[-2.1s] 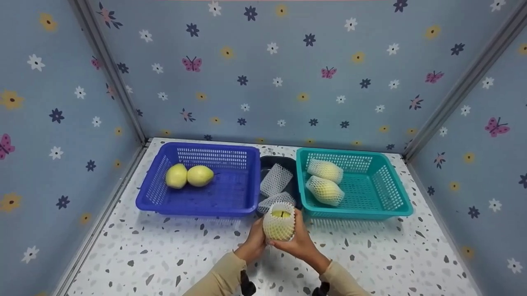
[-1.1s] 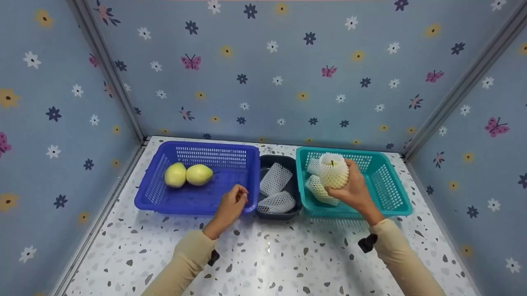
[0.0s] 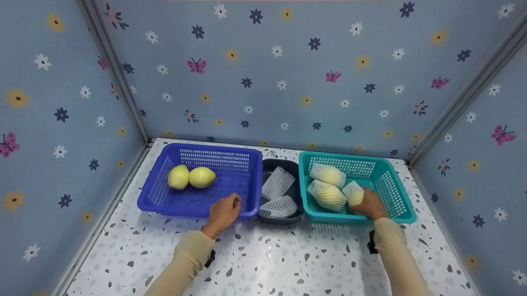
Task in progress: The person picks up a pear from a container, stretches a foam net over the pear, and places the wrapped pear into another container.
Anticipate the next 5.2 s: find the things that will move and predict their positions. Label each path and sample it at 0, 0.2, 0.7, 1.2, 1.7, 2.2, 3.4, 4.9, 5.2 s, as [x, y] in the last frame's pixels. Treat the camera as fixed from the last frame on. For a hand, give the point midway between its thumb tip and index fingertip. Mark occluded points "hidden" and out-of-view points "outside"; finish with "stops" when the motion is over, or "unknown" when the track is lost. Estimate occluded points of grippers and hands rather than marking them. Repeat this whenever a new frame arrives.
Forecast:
yellow pear: [202, 178] [202, 178] [202, 178] [202, 178] [202, 178] [202, 178] [208, 176] [229, 169] [239, 175]
left hand: [235, 198] [235, 199] [235, 199] [236, 199] [236, 199] [224, 180] [202, 173] [224, 165] [233, 171]
right hand: [350, 195] [347, 198] [347, 185] [317, 192] [305, 207] stops

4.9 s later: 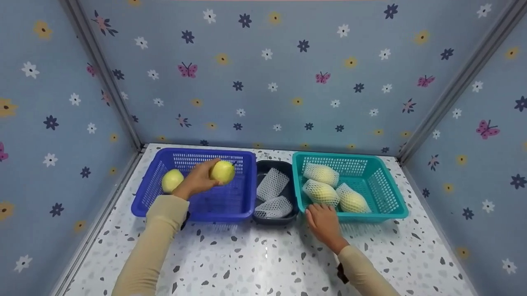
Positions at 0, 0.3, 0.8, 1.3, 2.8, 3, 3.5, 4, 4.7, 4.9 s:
yellow pear: [222, 172] [233, 177] [256, 193] [272, 201] [271, 243] stops
white foam net sleeve: [273, 208] [273, 208] [273, 208] [273, 208] [273, 208] [273, 208] [273, 208] [273, 208] [261, 210] [260, 210]
left hand: [217, 168] [227, 174] [248, 188] [264, 196] [264, 244] stops
right hand: [301, 208] [301, 208] [300, 205] [276, 200] [266, 238] [265, 240] [266, 240] [269, 213] [257, 206] [259, 209]

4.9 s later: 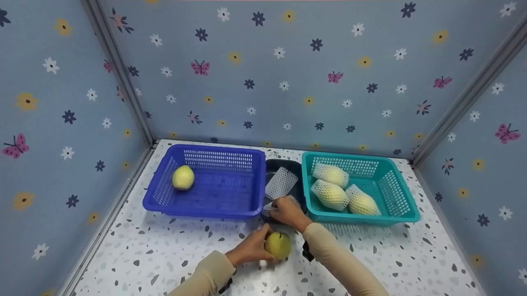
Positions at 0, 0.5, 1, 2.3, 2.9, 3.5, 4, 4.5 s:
white foam net sleeve: [269, 209] [273, 208] [280, 197] [291, 208] [286, 210] [281, 218] [282, 223] [279, 221]
left hand: [270, 243] [270, 243] [270, 243] [268, 211] [269, 199] [271, 205] [276, 204] [273, 209]
right hand: [268, 207] [275, 200] [279, 188] [295, 196] [292, 198] [285, 205] [279, 208] [279, 210]

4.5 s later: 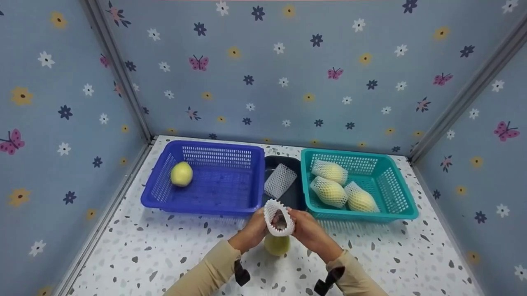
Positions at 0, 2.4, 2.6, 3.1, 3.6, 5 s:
yellow pear: [278, 243] [278, 248] [279, 236] [283, 228] [285, 222] [281, 216]
white foam net sleeve: [278, 219] [278, 238] [280, 229] [284, 221] [284, 216] [281, 217]
left hand: [272, 206] [262, 226] [263, 218] [264, 210] [264, 208] [269, 204]
right hand: [278, 207] [284, 225] [287, 220] [291, 208] [290, 206] [289, 213]

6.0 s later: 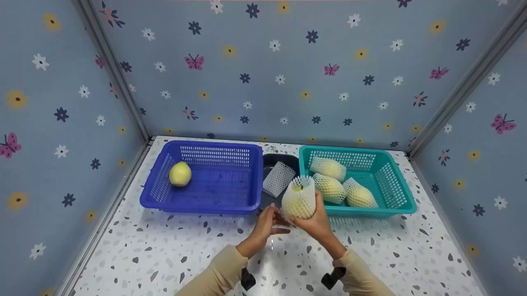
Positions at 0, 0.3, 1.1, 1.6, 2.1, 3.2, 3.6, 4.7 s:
yellow pear: [298, 201] [331, 173] [376, 158] [373, 173] [372, 176] [375, 183] stops
white foam net sleeve: [299, 198] [331, 169] [374, 156] [372, 171] [371, 173] [375, 182] [376, 186] [376, 186]
left hand: [273, 203] [261, 195] [241, 195] [241, 197] [241, 197] [241, 198] [232, 185] [177, 169]
right hand: [292, 198] [324, 171] [372, 158] [370, 171] [370, 174] [353, 167] [324, 183] [307, 201]

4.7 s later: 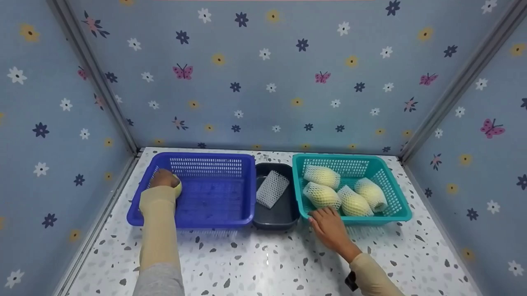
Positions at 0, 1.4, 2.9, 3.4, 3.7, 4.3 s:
yellow pear: [173, 186] [184, 182] [267, 202] [276, 224] [277, 239] [274, 253]
left hand: [167, 183] [177, 177] [258, 195] [269, 218] [271, 233] [266, 250]
right hand: [302, 212] [303, 212] [270, 197] [272, 219] [273, 233] [271, 249]

